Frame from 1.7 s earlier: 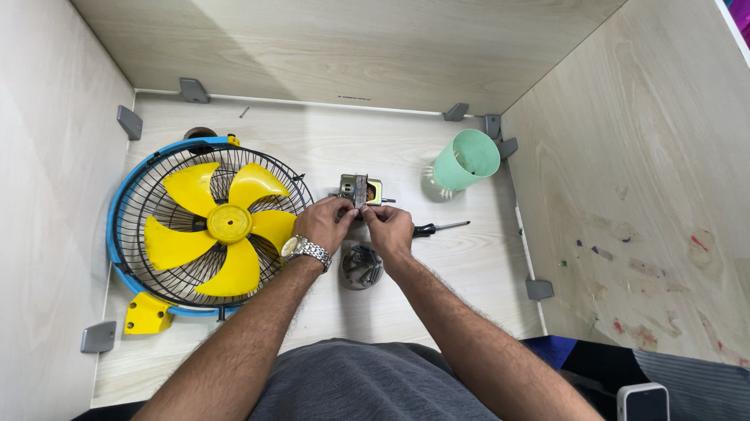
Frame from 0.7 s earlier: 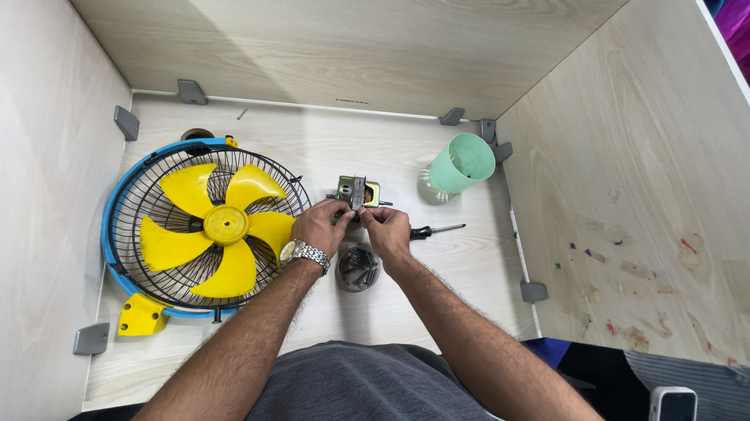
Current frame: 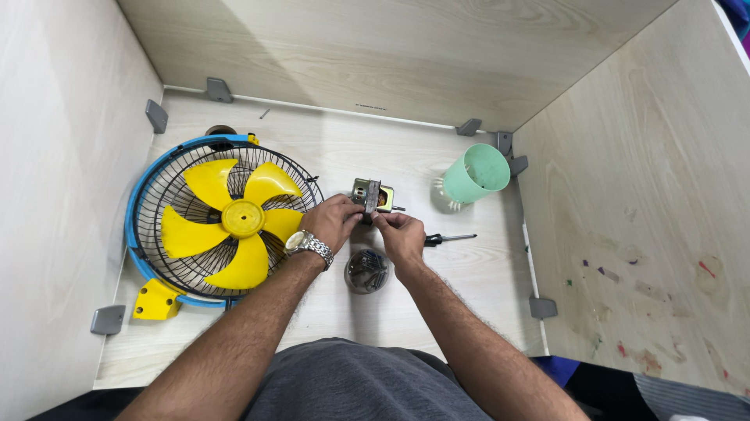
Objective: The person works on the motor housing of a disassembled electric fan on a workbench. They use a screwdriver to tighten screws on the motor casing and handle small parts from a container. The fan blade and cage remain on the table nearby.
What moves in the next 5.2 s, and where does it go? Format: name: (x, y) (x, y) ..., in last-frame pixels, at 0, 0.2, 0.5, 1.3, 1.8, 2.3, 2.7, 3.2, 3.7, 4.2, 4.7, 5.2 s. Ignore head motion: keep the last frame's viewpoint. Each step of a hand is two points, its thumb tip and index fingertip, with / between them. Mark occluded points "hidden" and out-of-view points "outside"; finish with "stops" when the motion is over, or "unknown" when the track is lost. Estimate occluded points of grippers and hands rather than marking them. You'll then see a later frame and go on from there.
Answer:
left hand: (359, 216)/(360, 211) (358, 217)/(359, 213) (359, 218)/(358, 212) (357, 219)/(359, 212) (357, 219)/(359, 211) (358, 221)/(357, 213) (360, 223)/(355, 215) (357, 221)/(355, 213) (358, 222)/(356, 215) (357, 221)/(357, 216) (367, 223)/(358, 211) (381, 224)/(358, 213)
right hand: (374, 216)/(377, 220) (375, 217)/(377, 220) (375, 217)/(377, 220) (374, 219)/(377, 223) (375, 220)/(377, 226) (374, 218)/(377, 224) (374, 219)/(377, 224) (373, 219)/(377, 225) (376, 219)/(377, 226) (387, 220)/(385, 225) (406, 239)/(417, 226) (385, 257)/(406, 247)

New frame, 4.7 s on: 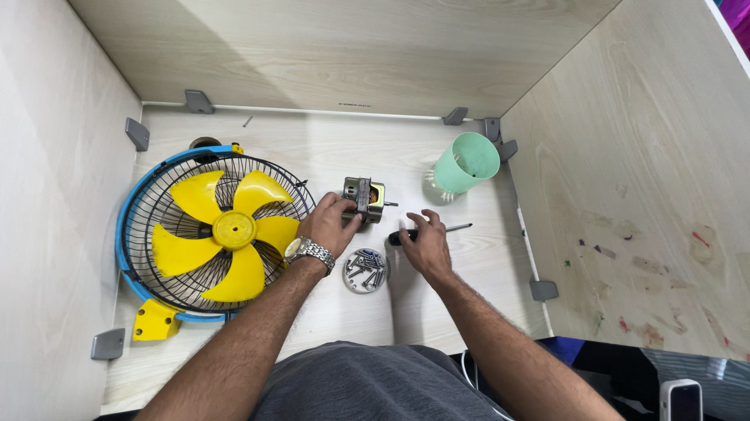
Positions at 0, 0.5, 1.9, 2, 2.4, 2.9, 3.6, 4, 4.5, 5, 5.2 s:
black-handled screwdriver: (430, 233) (428, 229) (428, 205) (423, 211) (421, 221) stops
left hand: (359, 219)/(350, 208) (374, 218)/(350, 209) (357, 214)/(343, 212) (358, 216)/(344, 202) (358, 212)/(343, 206) (340, 213)/(345, 204) stops
right hand: (401, 231)/(411, 217) (381, 251)/(402, 239) (464, 205)/(456, 202) (458, 204)/(452, 208) (454, 216)/(452, 218) (457, 218)/(456, 220) (455, 218)/(452, 222) stops

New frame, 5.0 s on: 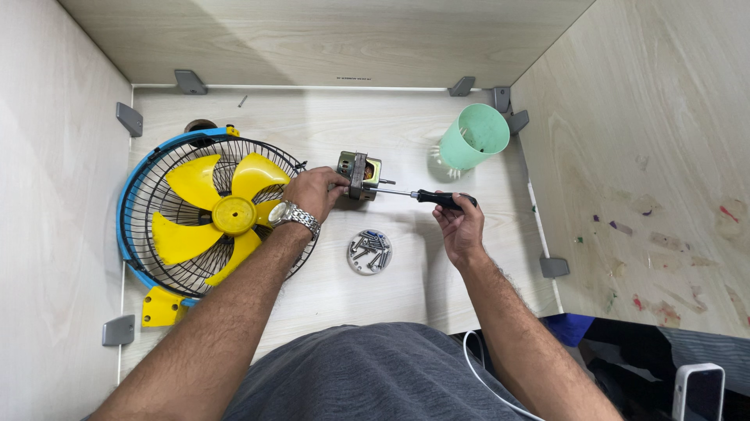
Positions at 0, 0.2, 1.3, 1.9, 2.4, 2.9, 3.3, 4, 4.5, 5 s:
right hand: (456, 194)/(452, 197) (462, 192)/(452, 195) (468, 182)/(454, 187) (465, 184)/(453, 199) (467, 189)/(454, 205) (468, 191)/(456, 199) (467, 194)/(455, 199) (468, 192)/(464, 186) (466, 188)/(460, 193) (466, 180)/(460, 201)

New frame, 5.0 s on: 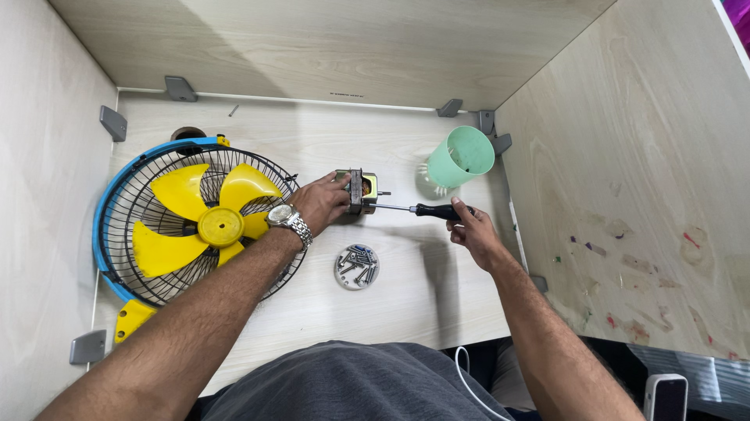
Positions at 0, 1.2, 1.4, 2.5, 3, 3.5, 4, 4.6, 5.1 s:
right hand: (455, 197)/(449, 218) (466, 201)/(458, 199) (462, 200)/(453, 203) (466, 193)/(446, 206) (462, 189)/(460, 211) (463, 208)/(451, 218) (463, 204)/(448, 218) (460, 194)/(454, 209) (463, 218)/(445, 232)

